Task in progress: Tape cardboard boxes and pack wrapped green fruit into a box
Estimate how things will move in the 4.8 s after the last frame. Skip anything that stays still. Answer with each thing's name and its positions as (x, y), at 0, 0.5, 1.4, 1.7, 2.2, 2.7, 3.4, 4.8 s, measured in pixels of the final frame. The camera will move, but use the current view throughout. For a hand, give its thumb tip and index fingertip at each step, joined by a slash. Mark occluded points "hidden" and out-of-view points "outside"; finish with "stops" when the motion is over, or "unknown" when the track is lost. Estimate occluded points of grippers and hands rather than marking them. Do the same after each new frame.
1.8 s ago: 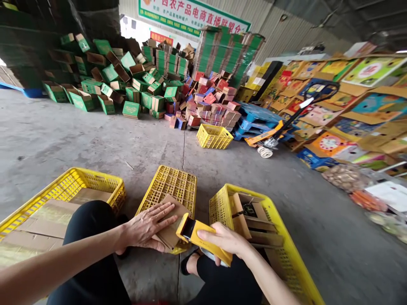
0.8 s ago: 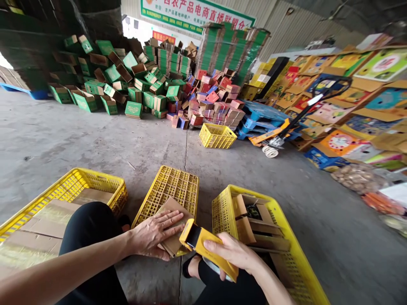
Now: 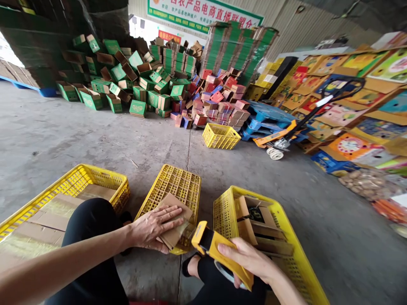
yellow tape dispenser: (221, 253) (220, 257) (223, 266) (205, 257) (197, 249) (171, 226) (169, 224) hidden
small brown cardboard box: (172, 221) (174, 223) (174, 225) (177, 228) (162, 225) (164, 226) (167, 227) (172, 229)
left hand: (168, 256)/(185, 220) (177, 271)/(196, 231) (176, 269)/(193, 231) (177, 223)/(180, 200) (152, 201)/(156, 208) unknown
right hand: (215, 243)/(220, 254) (217, 249)/(222, 258) (223, 263)/(218, 273) (201, 251)/(204, 263) (194, 246)/(199, 255) (168, 223)/(176, 235) (166, 221)/(173, 230) unknown

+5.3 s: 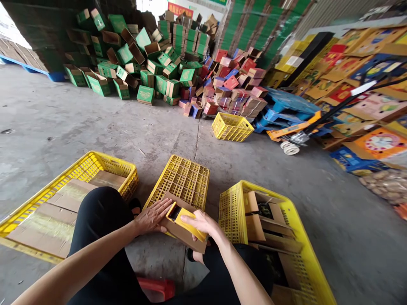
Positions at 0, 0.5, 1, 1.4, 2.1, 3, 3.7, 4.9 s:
yellow tape dispenser: hidden (187, 221) (189, 223) (194, 226) (196, 225) (194, 227) (185, 219) (192, 225)
small brown cardboard box: (181, 223) (182, 223) (184, 223) (186, 224) (186, 223) (182, 222) (172, 213) (174, 215)
left hand: (168, 232)/(174, 205) (170, 235)/(176, 205) (172, 235)/(176, 208) (171, 236)/(177, 208) (175, 240)/(181, 211) (166, 234)/(177, 211) (166, 231)/(172, 204) (169, 233)/(178, 210)

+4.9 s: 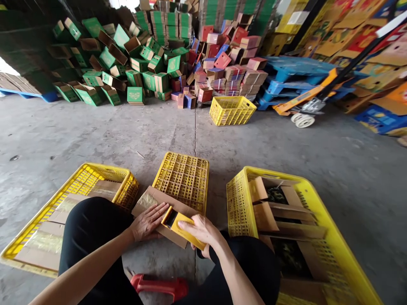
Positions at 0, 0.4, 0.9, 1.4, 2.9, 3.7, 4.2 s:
yellow tape dispenser: (183, 227) (190, 229) (190, 232) (197, 234) (207, 241) (212, 243) (216, 247)
left hand: (163, 237)/(169, 212) (163, 234)/(170, 212) (168, 238)/(176, 216) (169, 239)/(178, 216) (186, 259)/(191, 224) (187, 259)/(194, 229) (188, 259)/(195, 228)
right hand: (179, 222)/(186, 231) (188, 225)/(196, 234) (187, 228)/(195, 235) (193, 230)/(202, 239) (204, 236)/(213, 244) (209, 239)/(217, 246) (211, 239)/(219, 251)

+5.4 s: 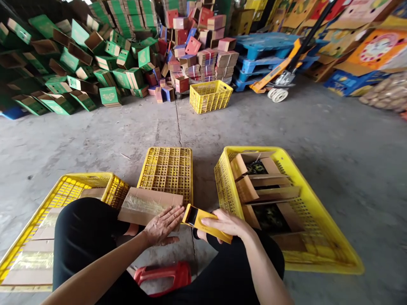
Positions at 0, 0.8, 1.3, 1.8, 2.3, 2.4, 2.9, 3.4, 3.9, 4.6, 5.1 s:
yellow tape dispenser: (207, 223) hidden hidden (184, 183) (176, 175) stops
left hand: (179, 238)/(185, 213) (179, 237)/(186, 215) (180, 239)/(186, 215) (180, 235)/(185, 214) (181, 232)/(186, 208) (182, 232)/(186, 206) (124, 200)/(125, 192) (137, 212)/(134, 197) (147, 218)/(148, 203) (147, 215)/(150, 200) (147, 214)/(149, 199)

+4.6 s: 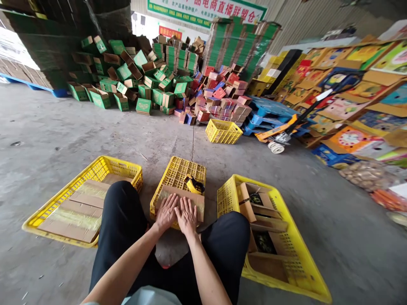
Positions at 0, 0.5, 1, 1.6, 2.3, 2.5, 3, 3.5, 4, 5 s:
left hand: (175, 207)/(179, 197) (177, 206)/(179, 195) (177, 207)/(180, 195) (168, 203)/(174, 194) (172, 203)/(175, 193) (172, 204)/(174, 192) (167, 211)/(168, 197) (171, 216)/(174, 202) (168, 211)/(167, 197) (180, 206)/(176, 192)
right hand: (176, 208)/(180, 198) (182, 207)/(181, 199) (179, 208)/(182, 199) (172, 204)/(175, 195) (186, 209)/(191, 199) (192, 211)/(199, 201) (190, 211)/(197, 201) (169, 212)/(173, 201) (183, 217)/(188, 206) (199, 207)/(200, 200)

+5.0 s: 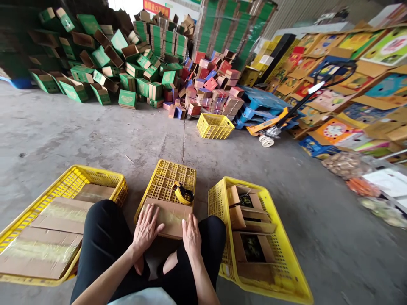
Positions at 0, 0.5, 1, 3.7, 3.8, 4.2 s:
left hand: (163, 224)/(159, 208) (163, 223)/(167, 211) (157, 223)/(160, 211) (157, 226)/(157, 215) (163, 230)/(164, 217) (166, 235)/(167, 218)
right hand: (184, 224)/(186, 213) (168, 226)/(176, 213) (156, 228)/(158, 213) unknown

